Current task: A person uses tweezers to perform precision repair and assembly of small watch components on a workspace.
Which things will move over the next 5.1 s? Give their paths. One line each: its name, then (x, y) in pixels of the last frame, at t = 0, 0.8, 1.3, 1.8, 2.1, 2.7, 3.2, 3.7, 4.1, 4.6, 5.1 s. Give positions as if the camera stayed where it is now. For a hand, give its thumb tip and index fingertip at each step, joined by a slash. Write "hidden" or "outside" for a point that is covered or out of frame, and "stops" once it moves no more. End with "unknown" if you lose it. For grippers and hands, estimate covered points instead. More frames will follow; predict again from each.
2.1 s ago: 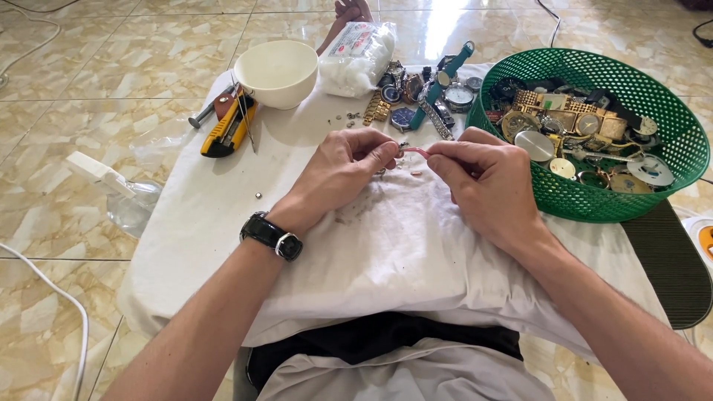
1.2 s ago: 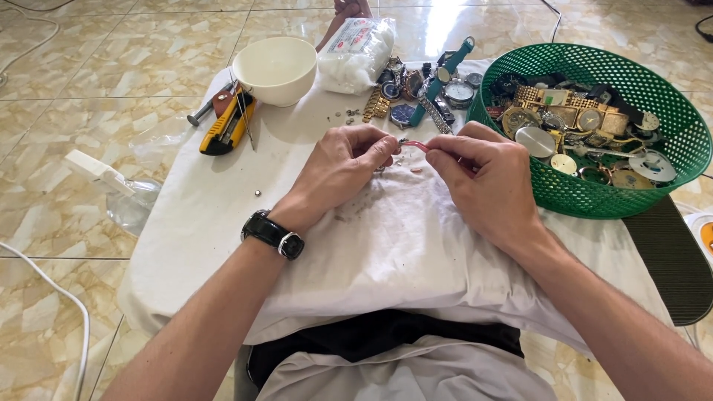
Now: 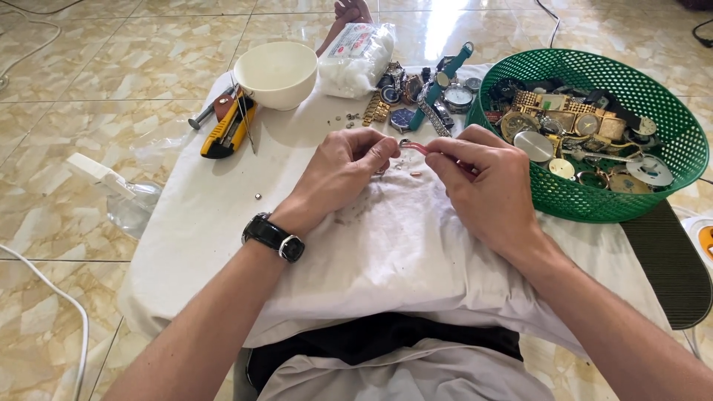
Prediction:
pink curved tweezers: (426, 150) (426, 154) (423, 156) (422, 158) (422, 158) (430, 158) (441, 151) (442, 147) (439, 161) stops
small dark and silver watch component: (402, 144) (406, 148) (404, 151) (404, 152) (404, 152) (410, 151) (409, 160) (404, 163) stops
left hand: (395, 140)/(397, 159) (399, 149)/(404, 148) (397, 152)/(401, 150) (396, 148)/(400, 155) (396, 148)/(401, 155) (406, 152)/(411, 145) (407, 155)/(406, 143) (400, 175)/(409, 149) (367, 172)/(377, 157) (383, 159)/(384, 152) (393, 163)/(395, 158)
right hand: (432, 157)/(425, 146) (434, 161)/(425, 150) (431, 164)/(423, 154) (429, 164)/(421, 157) (429, 164)/(421, 156) (432, 162)/(424, 155) (434, 152)/(432, 142) (443, 156)/(440, 140) (446, 173)/(436, 153) (438, 169)/(434, 156) (433, 169)/(429, 155)

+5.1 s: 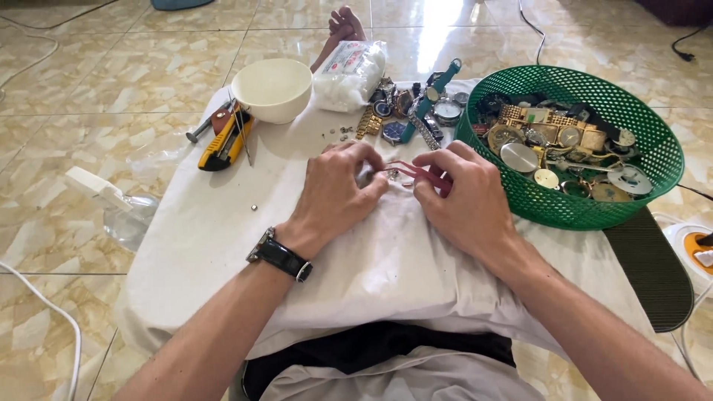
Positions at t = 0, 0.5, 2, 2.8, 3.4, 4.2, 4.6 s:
pink curved tweezers: (421, 174) (424, 154) (420, 154) (423, 151) (411, 163) (408, 143) (384, 124)
left hand: (381, 174)/(382, 168) (376, 151)/(376, 155) (373, 163)/(379, 145) (369, 155)/(375, 136) (359, 126)/(367, 99) (365, 113)/(370, 105) (367, 129)/(356, 87)
right hand: (420, 179)/(416, 166) (424, 167)/(419, 153) (418, 163)/(416, 149) (417, 158)/(419, 153) (407, 171)/(408, 158) (408, 153)/(410, 144) (387, 135)/(392, 137)

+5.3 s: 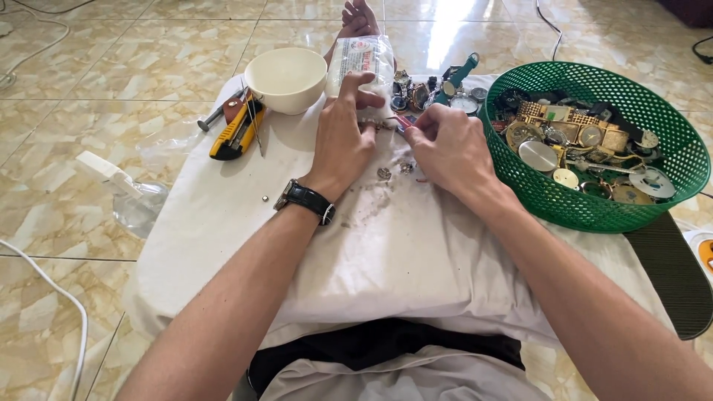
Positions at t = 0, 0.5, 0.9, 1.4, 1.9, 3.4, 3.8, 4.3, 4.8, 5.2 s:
pink curved tweezers: (405, 124) (407, 127) (417, 124) (431, 118) (429, 119) (437, 118) (432, 121) (430, 127) (405, 149) (415, 139)
left hand: (366, 128)/(372, 75) (376, 133)/(389, 99) (387, 129)/(393, 94) (395, 107)/(394, 106) (389, 113)/(398, 111) (395, 113)/(403, 100) (406, 101)/(414, 93) (401, 98)/(411, 92) (321, 70)/(401, 70) (322, 69)/(408, 78)
right hand: (413, 133)/(418, 135) (417, 133)/(412, 140) (426, 133)/(421, 139) (434, 133)/(432, 132) (433, 134)/(432, 133) (440, 135)/(441, 131) (434, 138)/(438, 133) (431, 141)/(435, 137) (408, 162)/(413, 157) (420, 154)/(421, 147)

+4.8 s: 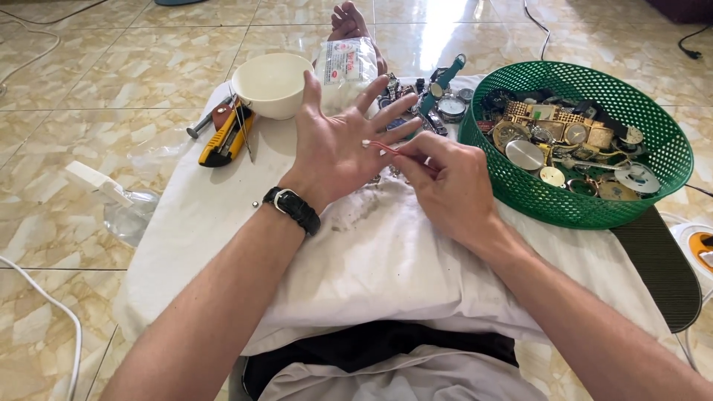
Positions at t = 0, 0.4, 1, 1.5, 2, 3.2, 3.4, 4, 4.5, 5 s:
pink curved tweezers: (392, 150) (402, 140) (436, 131) (440, 118) (439, 121) (437, 121) (439, 122) (434, 125) (424, 131) (424, 145)
left hand: (307, 74)/(387, 72) (307, 73)/(394, 80) (315, 70)/(404, 82) (315, 70)/(391, 80) (336, 76)/(412, 95) (341, 72)/(407, 87) (339, 75)/(401, 83) (320, 75)/(374, 71) (394, 103)/(395, 93) (393, 117)/(388, 103)
right hand: (395, 163)/(400, 158) (407, 155)/(407, 148) (438, 140)/(437, 144) (444, 136)/(444, 133) (441, 136)/(441, 136) (437, 137)/(438, 135) (438, 139)/(439, 137) (440, 142)/(440, 142) (426, 146)/(428, 139) (424, 161)/(428, 150)

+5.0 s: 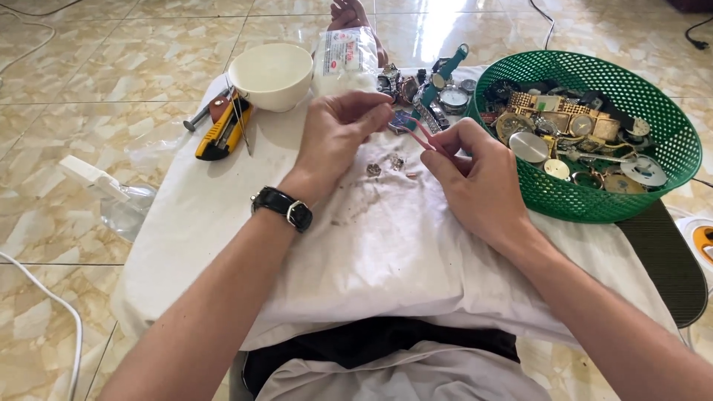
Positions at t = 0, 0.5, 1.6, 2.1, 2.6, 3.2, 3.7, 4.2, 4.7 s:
pink curved tweezers: (427, 140) (431, 140) (424, 161) (423, 163) (426, 164) (424, 158) (428, 147) stops
small dark and silver watch component: (397, 163) (397, 163) (397, 163) (397, 163) (395, 160) (396, 149) (395, 141) (396, 133) (398, 135)
left hand: (395, 112)/(390, 98) (364, 125)/(371, 117) (385, 173)/(379, 160) (387, 172)/(382, 161) (387, 172)/(387, 160) (386, 153)/(400, 136) (392, 145)/(396, 140) (391, 135)/(393, 133) (392, 136)/(396, 135)
right hand: (426, 157)/(431, 146) (425, 158)/(432, 147) (427, 170)/(426, 164) (432, 175)/(432, 171) (432, 174)/(430, 170) (432, 169)/(428, 164) (440, 161)/(435, 157) (434, 160)/(434, 156) (435, 159)/(437, 158)

